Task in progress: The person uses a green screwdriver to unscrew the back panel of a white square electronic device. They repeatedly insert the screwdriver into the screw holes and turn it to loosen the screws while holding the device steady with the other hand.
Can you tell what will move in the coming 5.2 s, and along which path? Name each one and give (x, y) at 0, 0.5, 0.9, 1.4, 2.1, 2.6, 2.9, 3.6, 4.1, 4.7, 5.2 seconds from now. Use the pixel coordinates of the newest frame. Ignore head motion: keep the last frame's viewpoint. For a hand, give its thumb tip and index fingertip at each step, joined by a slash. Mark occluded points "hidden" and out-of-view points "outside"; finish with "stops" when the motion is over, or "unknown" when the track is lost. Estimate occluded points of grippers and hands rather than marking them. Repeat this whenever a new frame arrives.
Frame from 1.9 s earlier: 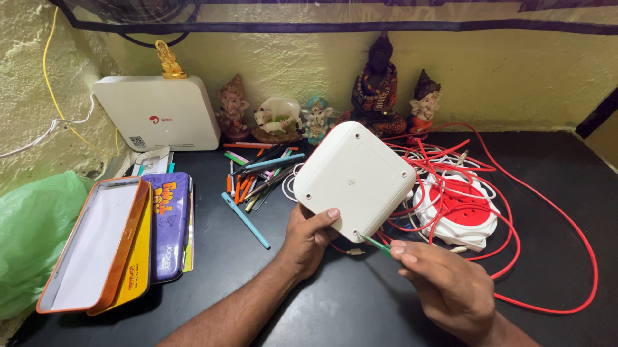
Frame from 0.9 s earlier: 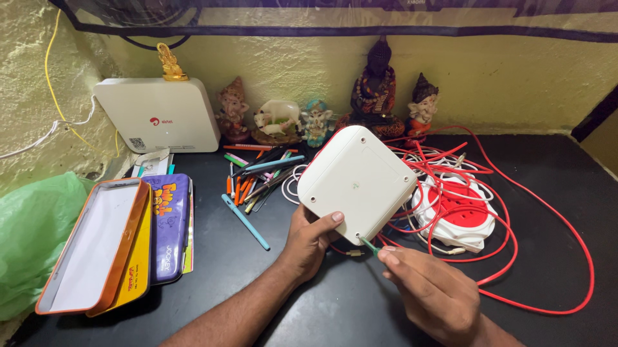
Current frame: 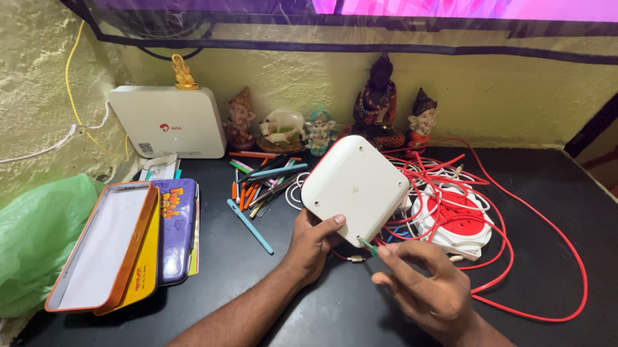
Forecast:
white square electronic device: (354, 191) (356, 195) (356, 194) (357, 196) (357, 196) (356, 194) (360, 196) (361, 199) (356, 193) (356, 201) (356, 204)
green screwdriver: (374, 250) (375, 254) (377, 252) (375, 248) (383, 261) (366, 251) (377, 264) (365, 255) (433, 251) (481, 210) (469, 224)
left hand: (340, 217)/(336, 195) (341, 217)/(336, 196) (340, 217)/(337, 197) (341, 219)/(337, 198) (342, 218)/(338, 198) (340, 218)/(337, 198) (343, 219)/(340, 196) (345, 220)/(341, 199) (338, 216)/(336, 196) (329, 221)/(334, 196) (328, 221)/(337, 200)
right hand: (375, 273)/(382, 250) (383, 265)/(385, 255) (397, 269)/(386, 262) (400, 263)/(388, 250) (377, 270)/(390, 243) (388, 281)/(372, 275) (371, 289)/(369, 274) (380, 304)/(365, 295) (449, 261)/(479, 240) (502, 207)/(515, 191) (481, 228)/(501, 220)

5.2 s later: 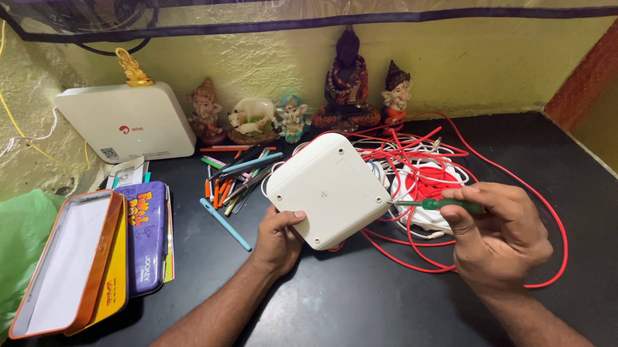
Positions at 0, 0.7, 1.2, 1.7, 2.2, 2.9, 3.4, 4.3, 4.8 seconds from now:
white square electronic device: (328, 192) (339, 202) (342, 205) (362, 212) (358, 209) (353, 208) stops
green screwdriver: (436, 204) (441, 203) (433, 204) (453, 205) (403, 221) (373, 257) (356, 261) (339, 262) (343, 285)
left hand: (299, 214)/(309, 189) (308, 221)/(319, 191) (311, 224)/(321, 195) (337, 229)/(338, 195) (336, 230)/(334, 194) (328, 223)/(331, 196) stops
right hand: (448, 208)/(468, 197) (454, 215)/(477, 203) (456, 218)/(478, 208) (495, 193)/(504, 185) (417, 230)/(439, 216) (379, 260)/(388, 242) (365, 269)/(372, 257) (354, 283)/(344, 275) (344, 300)/(327, 298)

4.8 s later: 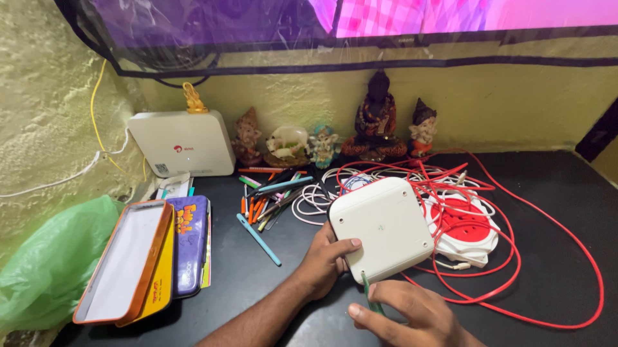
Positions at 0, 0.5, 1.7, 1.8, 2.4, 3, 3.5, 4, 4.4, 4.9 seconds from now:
green screwdriver: (372, 300) (367, 285) (372, 303) (366, 289) (360, 278) (363, 277) (366, 283) (365, 276) (375, 285) (376, 277)
right hand: (372, 315)/(357, 309) (367, 314)/(365, 304) (372, 338)/(349, 320) (373, 333)/(353, 314) (370, 308)/(363, 294) (382, 330)/(361, 310) (378, 319)/(372, 304) (395, 306)/(371, 292) (388, 311)/(376, 300) (406, 289)/(391, 274)

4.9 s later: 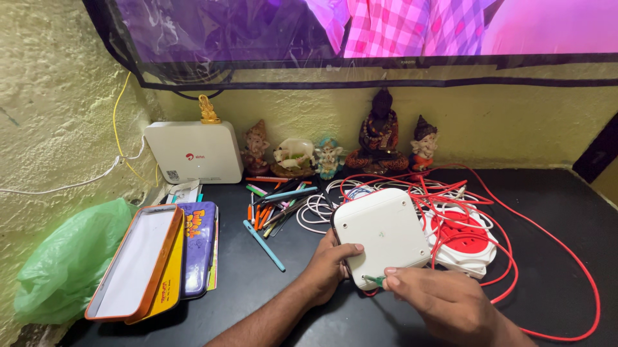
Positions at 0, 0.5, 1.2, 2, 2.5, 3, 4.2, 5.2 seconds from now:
white square electronic device: (381, 237) (383, 236) (357, 213) (360, 209) (367, 211) (368, 211) (369, 214) (364, 210)
green screwdriver: (379, 281) (392, 278) (428, 218) (449, 230) (444, 240) (433, 256) (412, 256) (414, 257)
left hand: (359, 246)/(359, 223) (360, 247)/(356, 222) (345, 232)/(340, 212) (364, 238)/(359, 216) (372, 252)/(371, 224) (372, 253)/(372, 226) (373, 255)/(373, 230) (370, 248)/(366, 224)
right hand: (408, 294)/(392, 279) (385, 308)/(372, 297) (434, 243)/(432, 210) (435, 232)/(444, 210) (429, 249)/(467, 220) (419, 266)/(453, 250) (409, 267)/(427, 265) (408, 284)/(413, 254)

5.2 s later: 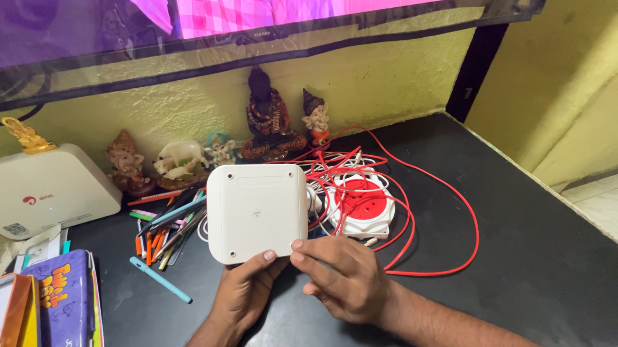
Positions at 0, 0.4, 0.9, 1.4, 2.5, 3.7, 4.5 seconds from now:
green screwdriver: (302, 257) (303, 257) (303, 264) (297, 262) (289, 270) (287, 261) (306, 254)
right hand: (301, 289)/(295, 258) (297, 291)/(292, 265) (303, 284)/(288, 281) (291, 290)/(290, 277) (315, 302)/(292, 293) (323, 289)/(287, 267) (310, 262)/(311, 246)

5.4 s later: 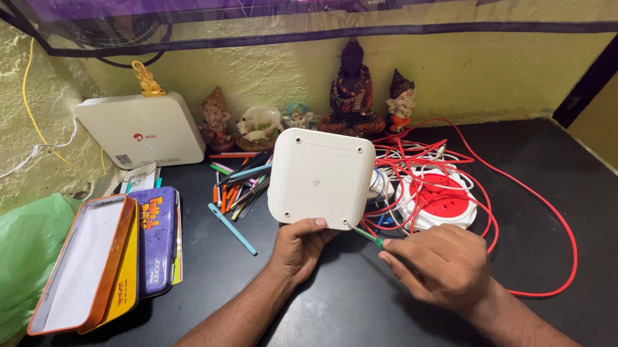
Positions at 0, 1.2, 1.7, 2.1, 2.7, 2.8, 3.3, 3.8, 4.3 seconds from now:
white square electronic device: (321, 180) (325, 180) (330, 182) (332, 183) (330, 184) (330, 184) (329, 183) (330, 183) (336, 188)
green screwdriver: (378, 241) (369, 240) (362, 236) (366, 237) (358, 235) (360, 235) (362, 237) (366, 240) (356, 232)
right hand: (385, 251)/(392, 245) (373, 254)/(381, 249) (368, 255)/(372, 248) (369, 249)/(382, 242) (362, 246)/(380, 251) (362, 246)/(380, 250) (362, 254)/(374, 247) (374, 258)/(358, 239) (375, 249)/(361, 225)

